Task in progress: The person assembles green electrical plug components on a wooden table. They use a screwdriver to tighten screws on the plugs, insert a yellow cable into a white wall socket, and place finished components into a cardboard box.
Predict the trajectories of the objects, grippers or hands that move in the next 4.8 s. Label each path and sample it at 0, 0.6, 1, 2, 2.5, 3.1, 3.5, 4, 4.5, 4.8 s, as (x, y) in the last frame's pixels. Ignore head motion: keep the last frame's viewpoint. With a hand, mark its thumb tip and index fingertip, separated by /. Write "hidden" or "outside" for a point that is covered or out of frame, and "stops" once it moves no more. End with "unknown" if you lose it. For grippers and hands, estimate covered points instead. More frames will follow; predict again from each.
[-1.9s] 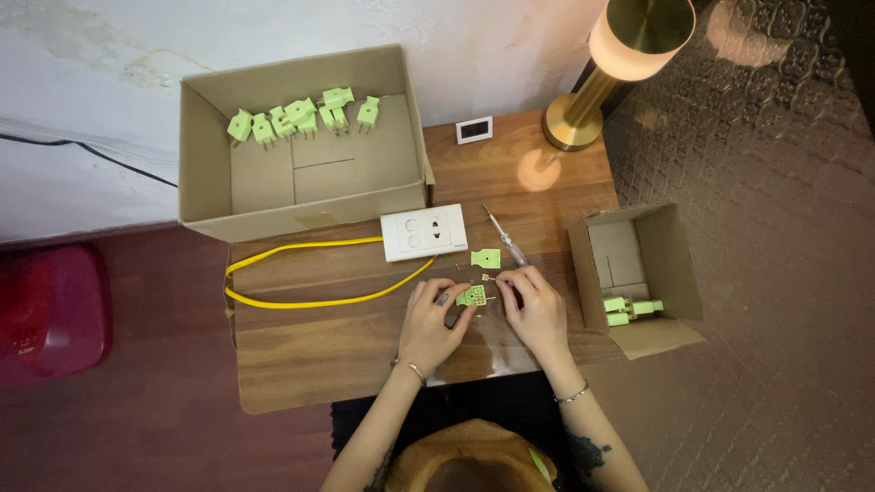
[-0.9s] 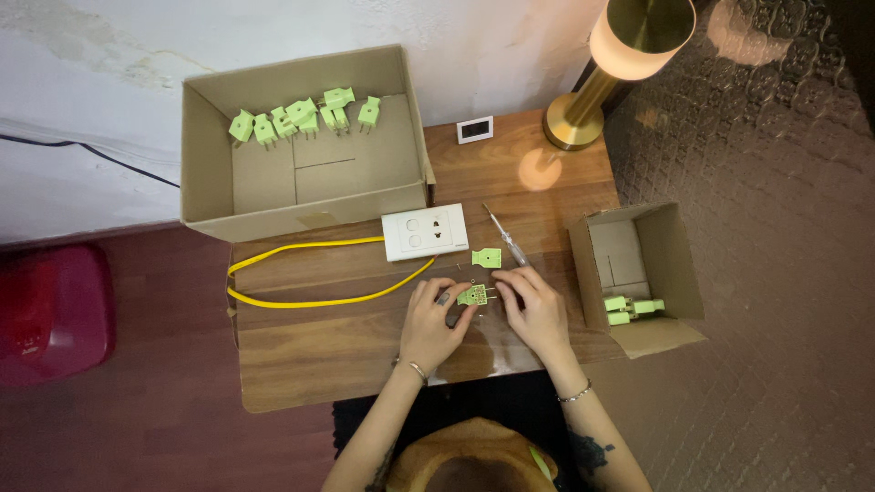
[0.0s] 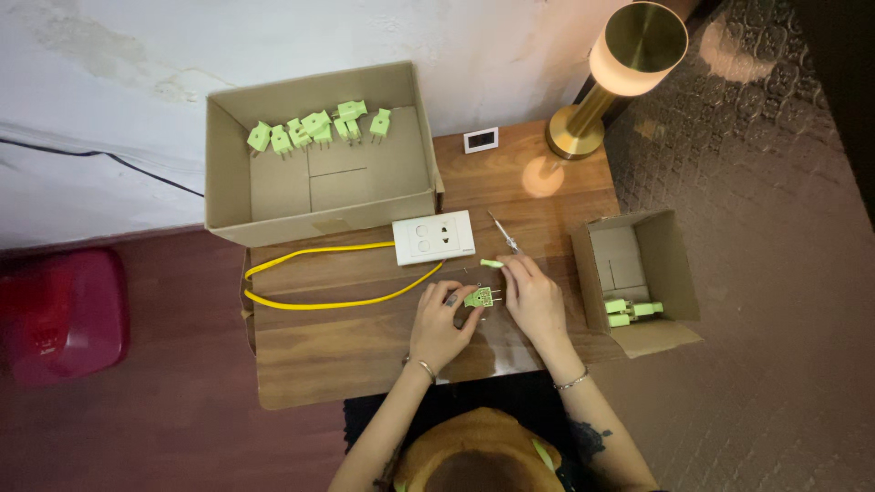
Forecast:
green plug cover: (491, 264) (490, 268) (493, 270) (478, 295) (478, 296) (479, 296) hidden hidden hidden hidden
left hand: (480, 310)/(475, 291) (479, 308)/(474, 290) (470, 311)/(474, 284) (462, 312)/(473, 278) (465, 311)/(474, 283) (476, 303)/(469, 297) (473, 308)/(471, 303) (469, 309)/(478, 284) (453, 299)/(456, 289) (455, 298)/(456, 294)
right hand: (503, 271)/(495, 262) (494, 280)/(496, 263) (494, 287)/(496, 265) (485, 308)/(483, 287) (485, 309)/(481, 289) (485, 305)/(483, 292) (487, 307)/(489, 297) stops

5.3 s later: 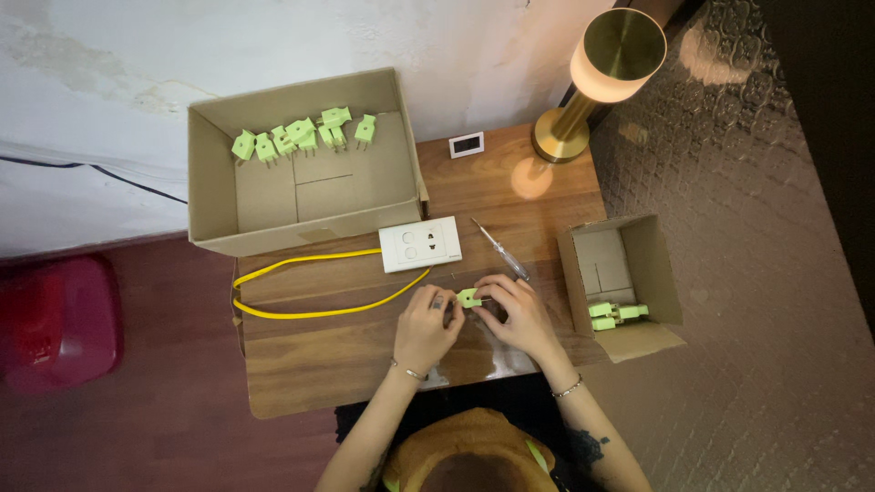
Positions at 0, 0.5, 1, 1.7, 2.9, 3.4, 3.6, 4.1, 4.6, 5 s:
green plug body: (469, 298) (473, 298) (473, 297) (471, 298) (440, 284) (451, 289) stops
left hand: (453, 306)/(452, 303) (464, 308)/(463, 303) (464, 308)/(463, 302) (457, 316)/(469, 298) (442, 293)/(441, 285) (452, 301)/(449, 292) stops
right hand: (476, 310)/(475, 298) (476, 311)/(476, 297) (476, 311)/(475, 297) (477, 310)/(475, 295) (456, 279)/(455, 278) (463, 293)/(462, 293) (457, 298)/(456, 298) (456, 299)/(457, 296) (503, 268)/(514, 253) (510, 275)/(518, 272)

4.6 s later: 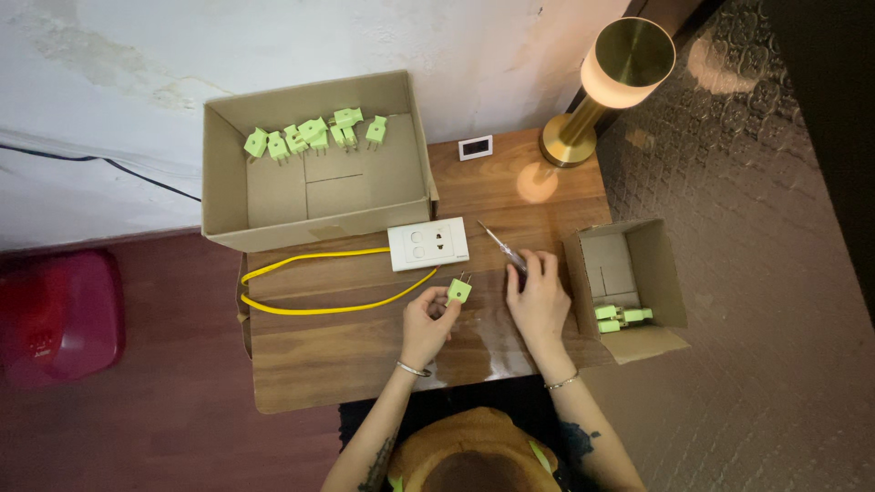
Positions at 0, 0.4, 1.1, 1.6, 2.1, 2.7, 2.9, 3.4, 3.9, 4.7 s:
clear-handled screwdriver: (507, 251) (513, 264) (496, 312) (494, 312) stops
right hand: (510, 270)/(522, 255) (517, 276)/(526, 273) (503, 321)/(505, 314) (500, 322)/(502, 316) (494, 326)/(497, 315) (496, 319)/(498, 304) (496, 321)/(495, 309) (493, 323)/(494, 320) (492, 323)/(495, 312) (495, 318)/(497, 308)

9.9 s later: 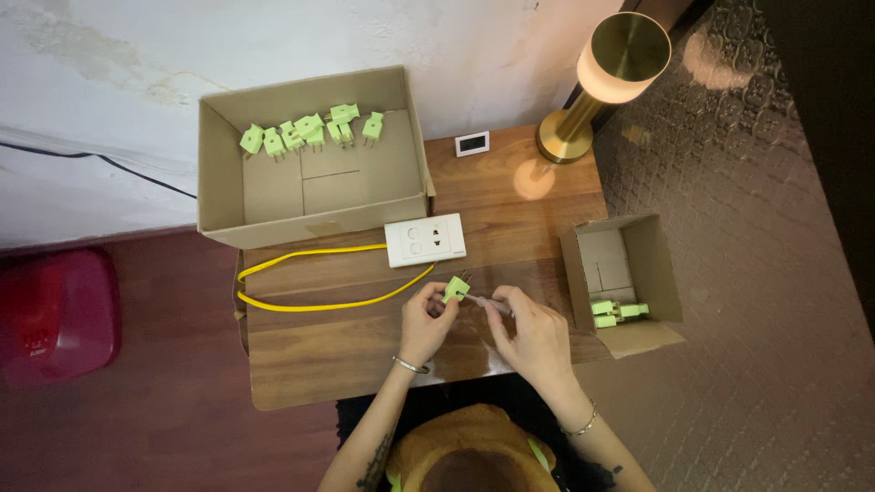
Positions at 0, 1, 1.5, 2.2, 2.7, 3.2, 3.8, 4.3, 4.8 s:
right hand: (490, 310)/(494, 299) (493, 312)/(495, 305) (490, 315)/(492, 307) (493, 323)/(489, 312) (497, 322)/(490, 311) (491, 319)/(492, 313) (492, 319)/(498, 311) (487, 320)/(490, 316) (486, 309)/(502, 314)

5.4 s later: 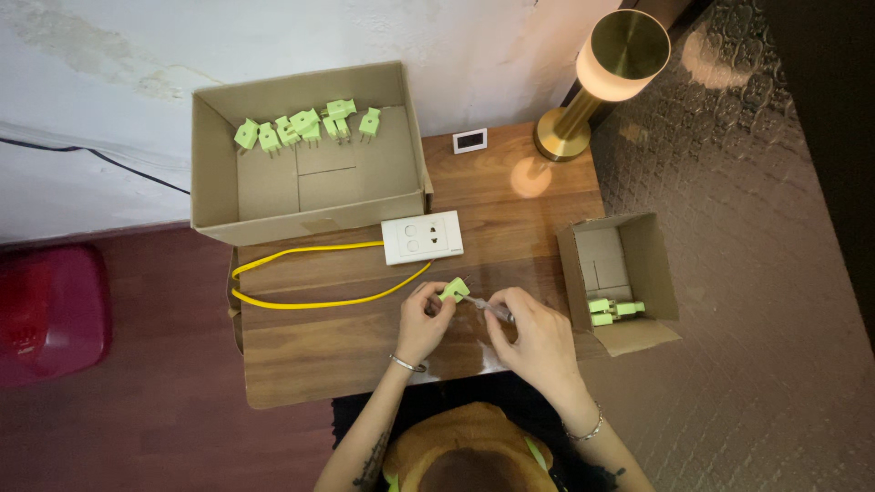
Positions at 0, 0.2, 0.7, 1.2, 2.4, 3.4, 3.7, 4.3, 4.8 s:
clear-handled screwdriver: (485, 306) (485, 306) (485, 304) (484, 304) (486, 304) (486, 302) (487, 302) (509, 298) (497, 256)
right hand: (490, 318)/(491, 309) (491, 318)/(492, 310) (489, 316)/(490, 309) (482, 310)/(489, 307) (484, 312)/(493, 306) (478, 304)/(494, 309) (478, 304)/(495, 309) (508, 301)/(516, 300) (498, 272)/(509, 271)

